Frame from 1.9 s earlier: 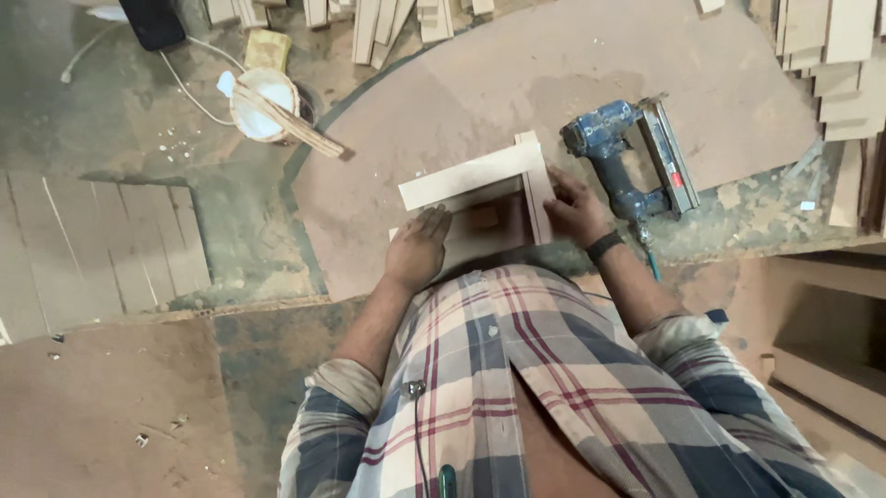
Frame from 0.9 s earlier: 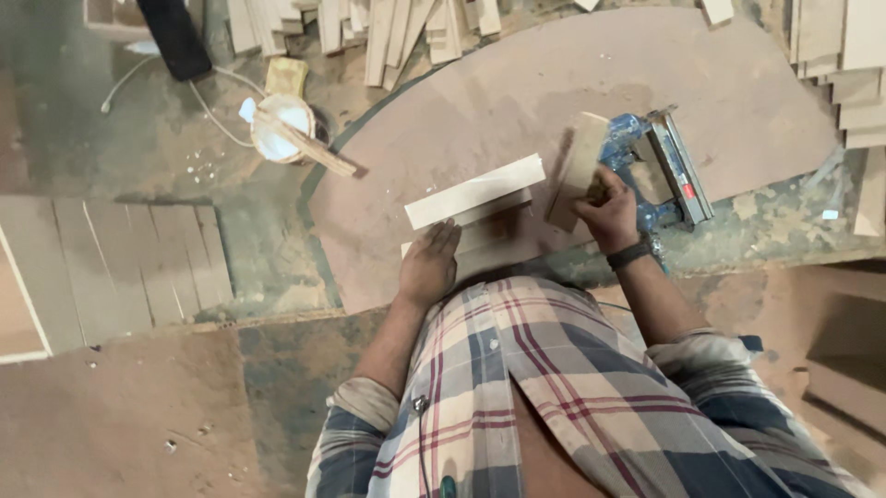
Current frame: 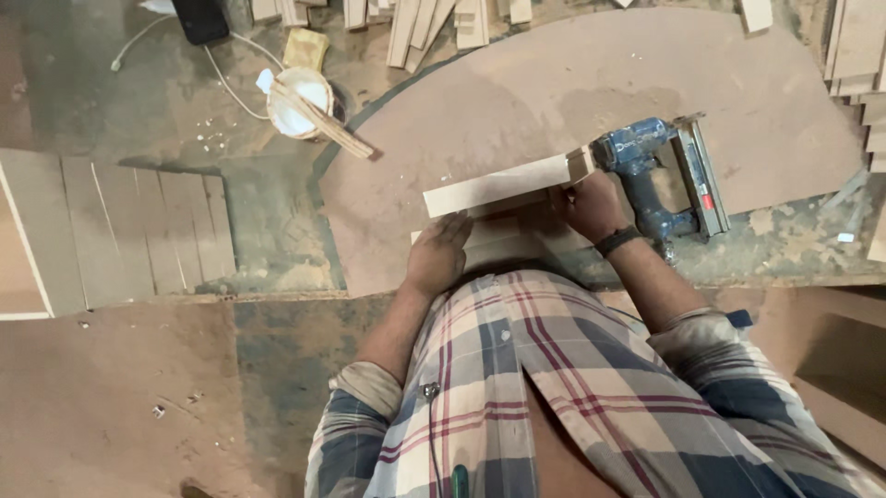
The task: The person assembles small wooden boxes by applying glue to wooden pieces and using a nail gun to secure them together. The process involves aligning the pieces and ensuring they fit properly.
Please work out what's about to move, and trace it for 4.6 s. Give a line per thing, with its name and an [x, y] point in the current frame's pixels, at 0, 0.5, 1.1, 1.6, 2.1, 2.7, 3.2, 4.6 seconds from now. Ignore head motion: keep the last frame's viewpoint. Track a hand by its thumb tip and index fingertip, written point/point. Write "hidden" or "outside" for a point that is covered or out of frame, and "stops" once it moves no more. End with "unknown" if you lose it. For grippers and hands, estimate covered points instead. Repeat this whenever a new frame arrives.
small wooden box: [501, 208] [509, 203] [511, 196] [508, 199] [506, 203] [520, 194] [552, 167] [515, 185]
grooved wooden side piece: [577, 169] [581, 170] [580, 157] [579, 159] [576, 167] [586, 163] [615, 146] [578, 162]
grooved wooden side piece: [479, 232] [486, 229] [488, 227] [486, 226] [483, 227] [434, 237] [414, 210] [439, 197]
left hand: [458, 252]/[469, 221] [460, 240]/[472, 221] [459, 243]/[474, 220] [457, 244]/[470, 219] [458, 246]/[468, 219] [415, 260]/[415, 249] [425, 213]/[420, 210] [453, 212]/[443, 189]
right hand: [552, 185]/[555, 183] [556, 187]/[558, 183] [554, 180]/[556, 175] [549, 182]/[553, 186] [547, 189]/[551, 187] [550, 189]/[555, 184] [572, 191]/[580, 177] [549, 199]/[559, 189]

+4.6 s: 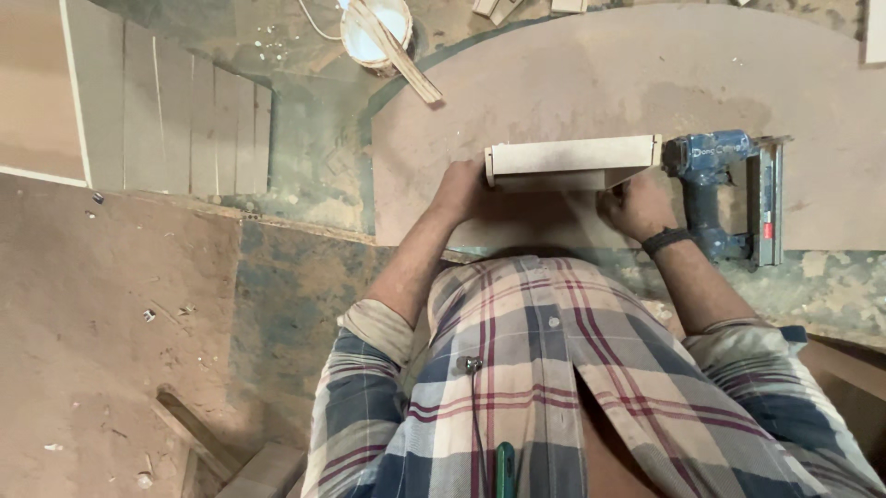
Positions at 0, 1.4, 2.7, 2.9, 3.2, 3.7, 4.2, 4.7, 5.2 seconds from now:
blue pneumatic nail gun: [723, 190] [723, 190] [723, 190] [723, 190] [723, 190] [731, 181] [665, 253] [668, 255] [651, 244]
small wooden box: [570, 173] [591, 171] [591, 110] [593, 109] [594, 108] [601, 108] [596, 111] [585, 109] [587, 109]
grooved wooden side piece: [642, 165] [668, 196] hidden hidden hidden hidden hidden hidden hidden
grooved wooden side piece: [489, 167] [504, 140] hidden hidden hidden hidden hidden hidden hidden
left hand: [499, 186]/[495, 160] [482, 129]/[517, 116] [549, 201]/[550, 155] [556, 197]/[567, 173] [551, 196]/[564, 176] [569, 201]/[566, 176] [561, 194]/[566, 174] [561, 202]/[571, 181] [567, 201]/[575, 183]
right hand: [601, 195]/[614, 188] [683, 141]/[632, 149] [588, 202]/[596, 176] [593, 201]/[593, 175] [611, 203]/[595, 173] [680, 207]/[746, 163] [661, 243]/[656, 272] [683, 286]/[652, 302] [665, 266]/[644, 299]

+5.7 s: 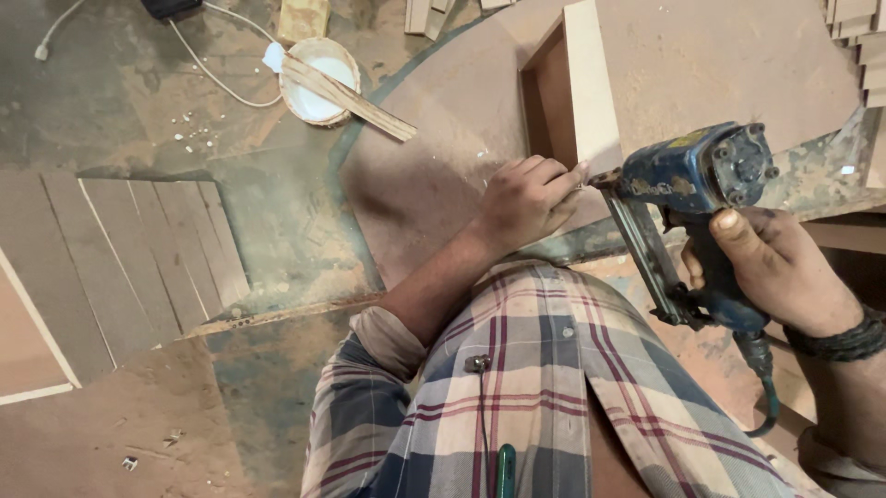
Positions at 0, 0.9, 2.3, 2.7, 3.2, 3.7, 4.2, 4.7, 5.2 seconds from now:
blue pneumatic nail gun: [692, 203] [713, 200] [729, 143] [729, 143] [729, 143] [729, 143] [729, 143] [715, 139] [700, 169]
small wooden box: [573, 100] [574, 98] [540, 120] [556, 96] [568, 92] stops
left hand: [580, 190]/[583, 174] [576, 193]/[582, 173] [503, 173]/[467, 122] [541, 154]/[531, 137] [589, 183]/[588, 163] [582, 185]/[584, 170] [593, 185]/[588, 167] [591, 176]/[584, 172] [589, 180]/[582, 178]
right hand: [715, 217]/[681, 239] [740, 214]/[697, 232] [600, 168]/[597, 133] [612, 170]/[606, 145] [597, 174]/[592, 143] [611, 167]/[605, 135] [613, 175]/[611, 135] [670, 154]/[720, 107] [693, 170]/[695, 171]

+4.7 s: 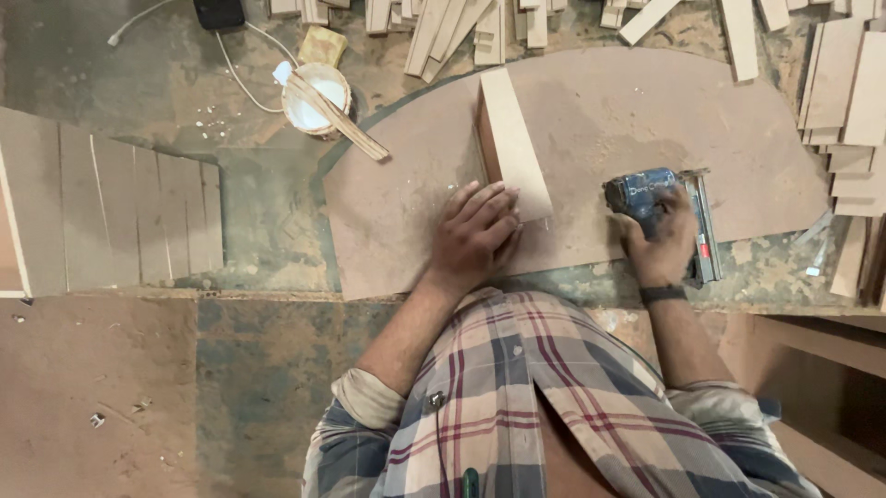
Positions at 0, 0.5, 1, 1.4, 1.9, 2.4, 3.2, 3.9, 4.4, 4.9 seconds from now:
blue pneumatic nail gun: [659, 214] [653, 242] [656, 249] [613, 235] [615, 233] [637, 225] [637, 230] [662, 209] stops
small wooden box: [511, 145] [510, 148] [507, 148] [506, 146] [505, 145] [507, 146] [505, 146] [527, 205] [511, 157] [500, 157]
left hand: [517, 222]/[513, 218] [517, 225]/[512, 223] [516, 230]/[517, 224] [518, 230]/[521, 218] [522, 230]/[523, 219] [517, 225]/[519, 218] [514, 220]/[512, 222] [491, 179]/[529, 167] [495, 213]/[494, 172] [504, 238]/[506, 225]
right hand: [622, 222]/[669, 187] [647, 243]/[654, 245] [679, 269]/[657, 288] [620, 251]/[627, 298] [628, 248]/[633, 295] [653, 240]/[651, 283] [655, 246]/[654, 288] [558, 233]/[575, 182] [530, 235]/[539, 211] [525, 234]/[531, 225]

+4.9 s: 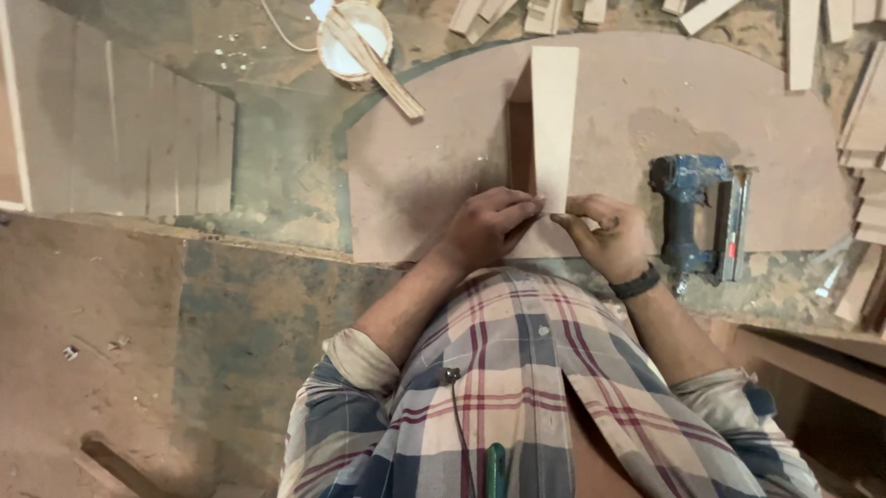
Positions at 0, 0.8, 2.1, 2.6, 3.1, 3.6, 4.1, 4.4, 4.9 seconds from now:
blue pneumatic nail gun: [699, 210] [699, 210] [653, 255] [630, 221] [630, 219] [643, 223] [691, 217] [689, 191] [680, 207]
small wooden box: [545, 133] [543, 128] [546, 127] [544, 126] [545, 126] [546, 126] [546, 127] [496, 133] [561, 144]
left hand: [537, 218]/[541, 205] [533, 214]/[543, 200] [550, 228]/[551, 189] [547, 220]/[543, 177] [551, 223]/[545, 175] [550, 222]/[546, 174] [543, 214]/[548, 180] [498, 188]/[460, 132] [510, 203]/[517, 180]
right hand: [556, 217]/[564, 208] [576, 219]/[564, 203] [663, 246]/[655, 257] [659, 237]/[653, 271] [657, 234]/[651, 268] [663, 236]/[660, 279] [714, 228]/[689, 244] [663, 200]/[705, 185] [560, 224]/[573, 175]

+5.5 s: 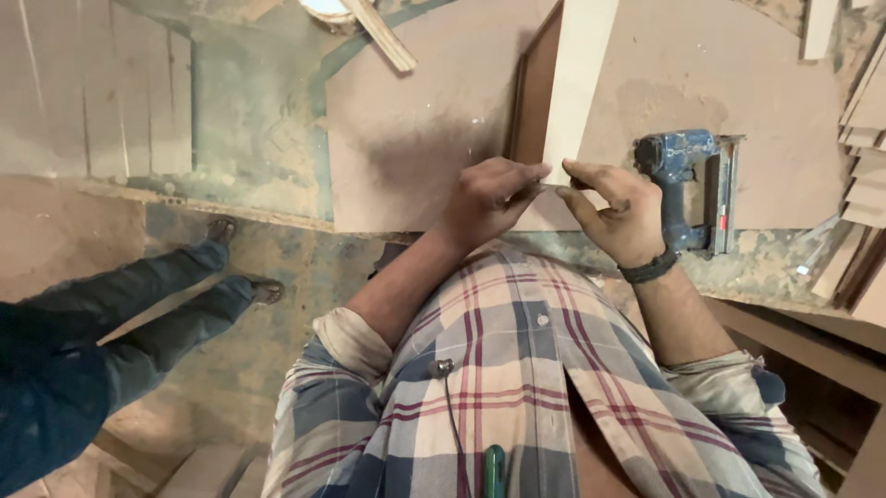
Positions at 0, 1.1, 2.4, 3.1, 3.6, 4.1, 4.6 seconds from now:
blue pneumatic nail gun: [688, 184] [688, 184] [688, 184] [688, 184] [684, 185] [636, 229] [646, 221]
small wooden box: [562, 91] [561, 100] [562, 95] [570, 98] [578, 98] [574, 108] [558, 125]
right hand: [566, 189]/[568, 165] [557, 193]/[566, 175] [558, 189]/[560, 173] [554, 192]/[559, 174] [643, 202]/[699, 175] [637, 228]/[632, 248] [652, 256]/[659, 286]

